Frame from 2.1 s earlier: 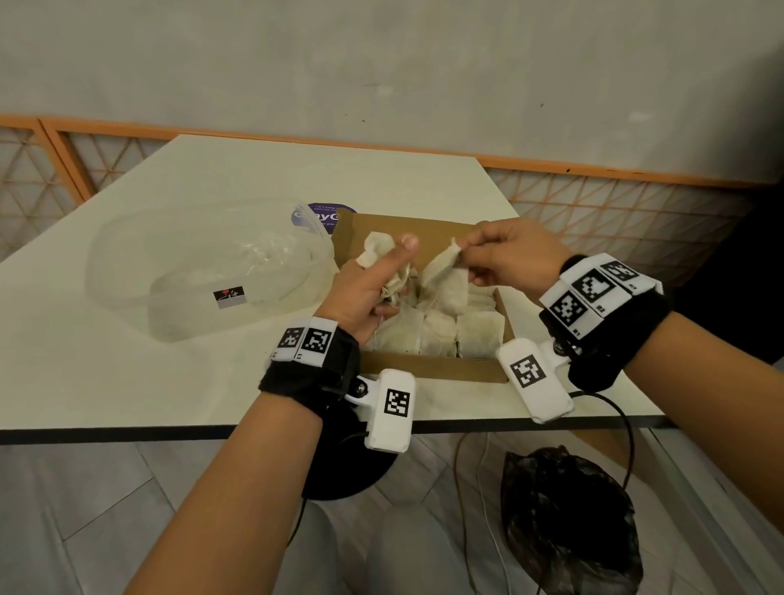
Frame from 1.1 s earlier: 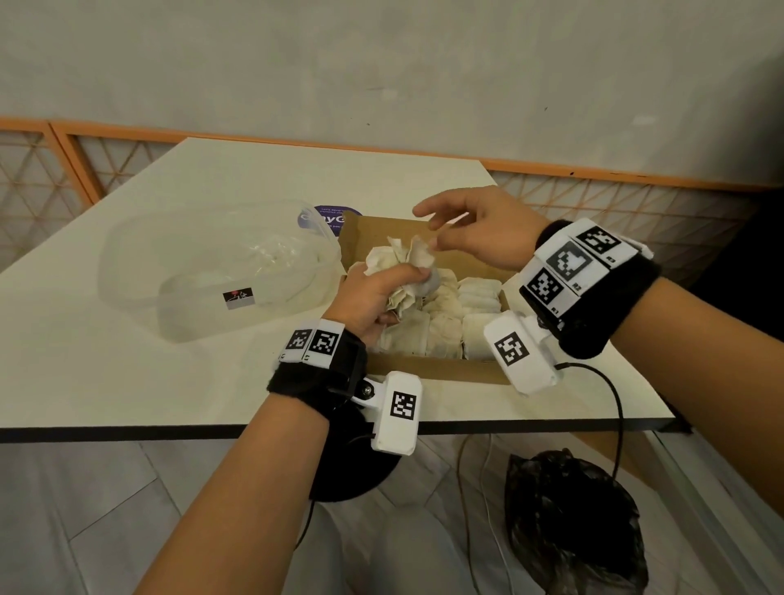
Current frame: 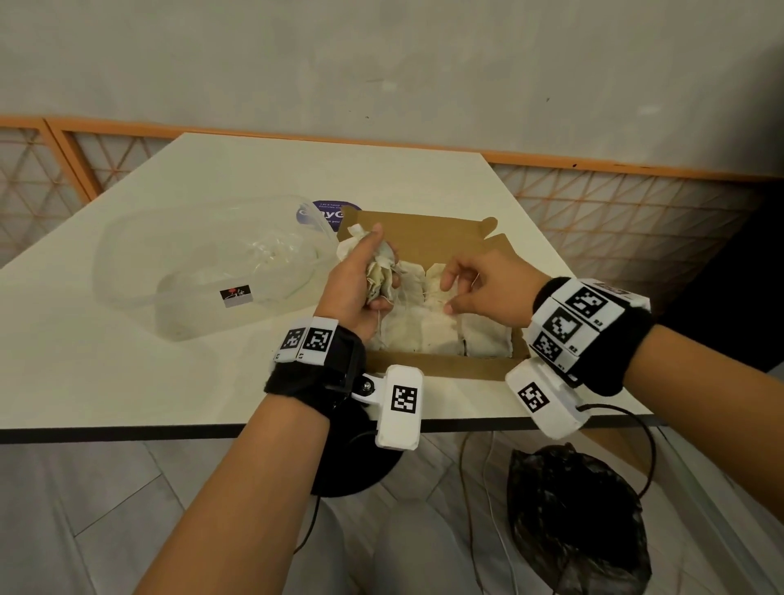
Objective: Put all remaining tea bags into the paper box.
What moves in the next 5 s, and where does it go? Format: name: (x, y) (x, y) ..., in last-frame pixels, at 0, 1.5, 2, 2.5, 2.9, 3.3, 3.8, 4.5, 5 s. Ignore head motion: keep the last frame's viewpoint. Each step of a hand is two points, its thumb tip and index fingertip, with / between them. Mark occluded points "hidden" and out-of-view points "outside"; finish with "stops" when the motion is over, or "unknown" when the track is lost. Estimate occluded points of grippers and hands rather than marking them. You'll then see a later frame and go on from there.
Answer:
bunch of white tea bags: (372, 266) (398, 279) (402, 289) (390, 274) (376, 268) (377, 267) (386, 274) (360, 265) (365, 267)
white tea bag: hidden (436, 258) (448, 274) (470, 262) (492, 335) (485, 335) (485, 335) hidden hidden
white tea bag: hidden hidden hidden hidden hidden hidden (419, 286) (409, 332) (397, 334)
left hand: (381, 227)/(393, 252) (421, 259)/(422, 267) (436, 273)/(430, 281) (402, 244)/(405, 260) (381, 235)/(387, 249) (378, 233)/(386, 249) (392, 236)/(411, 250) (355, 229)/(369, 235) (351, 232)/(373, 237)
right hand: (441, 309)/(441, 292) (430, 281)/(445, 261) (467, 269)/(469, 267) (475, 257)/(478, 256) (495, 327)/(494, 325) (501, 306)/(482, 309) (405, 259)/(418, 265) (406, 322)/(399, 316) (413, 328)/(396, 337)

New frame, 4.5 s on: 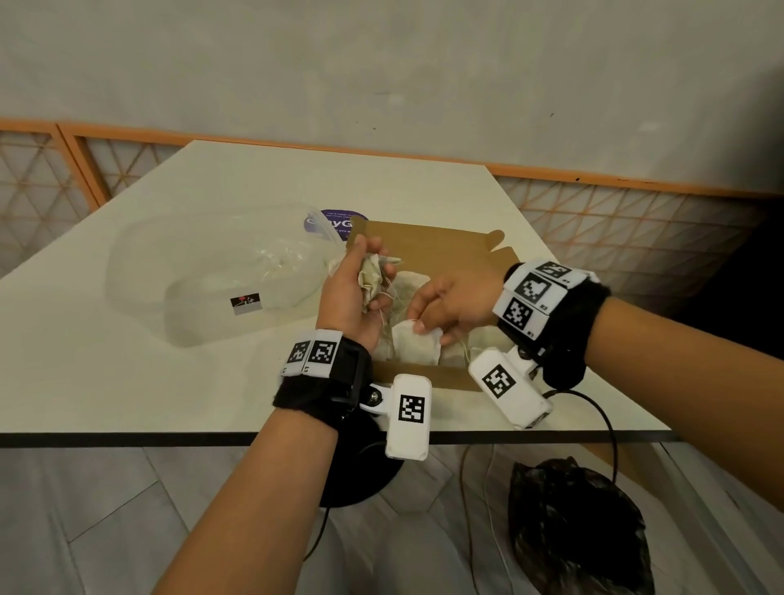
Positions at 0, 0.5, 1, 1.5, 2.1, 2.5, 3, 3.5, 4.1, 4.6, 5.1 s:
bunch of white tea bags: (369, 275) (374, 277) (391, 271) (405, 270) (388, 250) (384, 260) (380, 251) (390, 267) (372, 268) (355, 261) (403, 290)
white tea bag: hidden hidden (402, 269) (425, 269) (438, 260) (439, 271) (414, 339) (410, 342) (410, 342) hidden hidden
white tea bag: hidden hidden hidden hidden hidden hidden hidden (432, 274) (441, 258) (411, 340) (417, 345)
left hand: (365, 239)/(379, 245) (361, 242)/(382, 247) (394, 241)/(413, 250) (418, 254)/(428, 255) (400, 247)/(403, 248) (405, 253)/(403, 254) (386, 242)/(385, 246) (420, 263)/(417, 260) (401, 249)/(397, 256) (373, 238)/(376, 248) (393, 234)/(429, 260)
right hand: (413, 332)/(407, 326) (420, 338)/(402, 347) (408, 265)/(410, 261) (423, 254)/(427, 250) (447, 246)/(454, 242) (441, 250)/(440, 239) (418, 321)/(417, 317) (419, 245)/(421, 221) (443, 243)/(445, 240) (406, 326)/(408, 305) (419, 259)/(428, 250)

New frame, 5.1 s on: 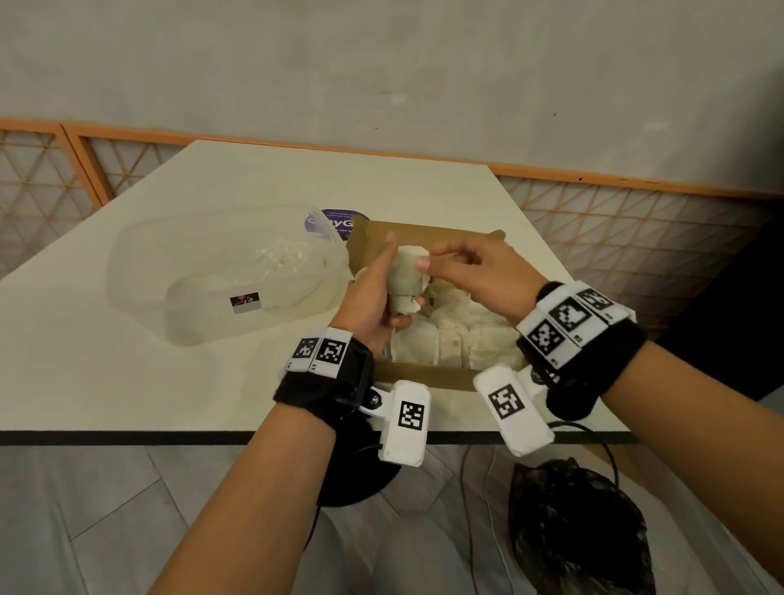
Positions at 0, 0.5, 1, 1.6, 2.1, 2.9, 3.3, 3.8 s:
white tea bag: (408, 270) (506, 287) (498, 345) (487, 352) (487, 352) (487, 352) hidden hidden
white tea bag: hidden hidden hidden (435, 294) (459, 294) (469, 317) (518, 340) (505, 347)
left hand: (393, 233)/(430, 260) (401, 240)/(427, 269) (403, 244)/(425, 271) (412, 286)/(434, 264) (436, 282)/(444, 261) (448, 310)/(454, 299) (430, 274)/(437, 281) (411, 289)/(417, 275)
right hand: (419, 259)/(428, 250) (511, 286)/(518, 270) (501, 346)/(507, 294) (435, 295)/(443, 301) (451, 295)/(463, 302) (456, 294)/(455, 290) (501, 319)/(501, 312) (492, 349)/(484, 349)

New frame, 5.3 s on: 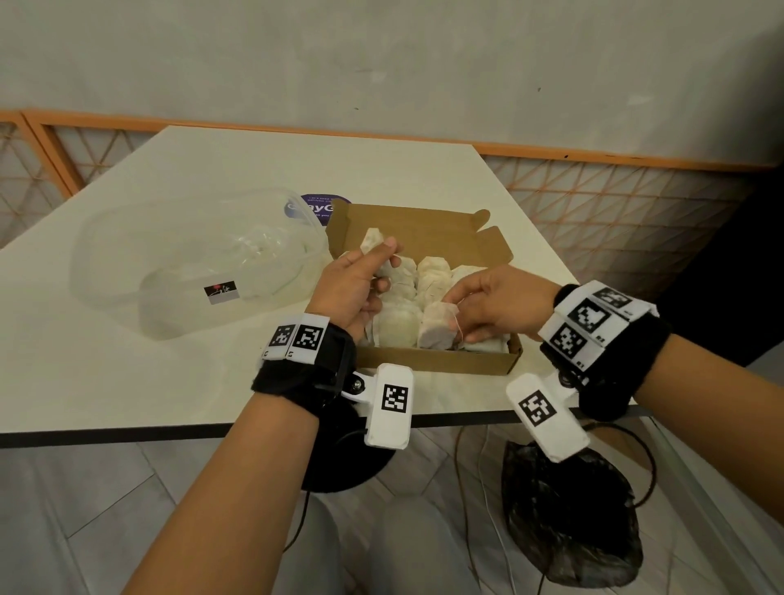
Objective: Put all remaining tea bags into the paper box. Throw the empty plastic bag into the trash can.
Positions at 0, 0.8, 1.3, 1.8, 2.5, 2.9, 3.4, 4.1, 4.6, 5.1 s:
white tea bag: (375, 247) (416, 243) (404, 236) (393, 244) (341, 304) (337, 325) (346, 315) (346, 315) hidden hidden
clear plastic container: (197, 263) (197, 263) (197, 263) (197, 263) (197, 263) (197, 263) (197, 263) (205, 265) (181, 270) (181, 270)
clear plastic bag: (258, 248) (258, 248) (258, 248) (258, 248) (258, 248) (258, 248) (258, 248) (258, 248) (258, 248) (252, 276)
left hand: (394, 240)/(398, 247) (416, 256)/(418, 257) (391, 219)/(400, 235) (372, 240)/(371, 237) (316, 320)/(333, 274) (315, 320)/(338, 274) (339, 226)/(350, 216) (275, 298)/(307, 287) (161, 230)/(150, 201) (137, 249)/(110, 229)
right hand: (453, 327)/(441, 313) (416, 241)/(424, 216) (404, 215)/(397, 206) (402, 227)/(397, 223) (351, 310)/(347, 273) (339, 330)/(335, 309) (436, 231)/(425, 232) (503, 289)/(491, 303) (344, 244)/(331, 244) (288, 261)/(272, 279)

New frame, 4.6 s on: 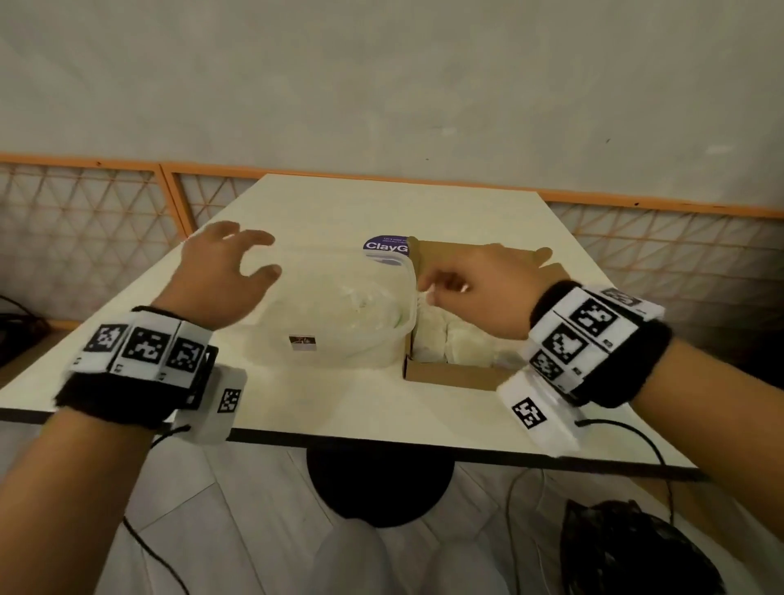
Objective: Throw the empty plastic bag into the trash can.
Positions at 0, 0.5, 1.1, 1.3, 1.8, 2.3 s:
clear plastic bag: (361, 307) (342, 307) (429, 271) (479, 282) (479, 291) (535, 279)
left hand: (280, 266)/(271, 242) (256, 280)/(235, 262) (392, 276)/(374, 258) (412, 283)/(403, 291) (466, 250)/(495, 278) (519, 249)/(545, 258)
right hand: (430, 286)/(418, 285) (375, 297)/(358, 311) (460, 286)/(465, 258) (478, 307)/(496, 257) (472, 344)/(447, 309) (482, 305)/(537, 212)

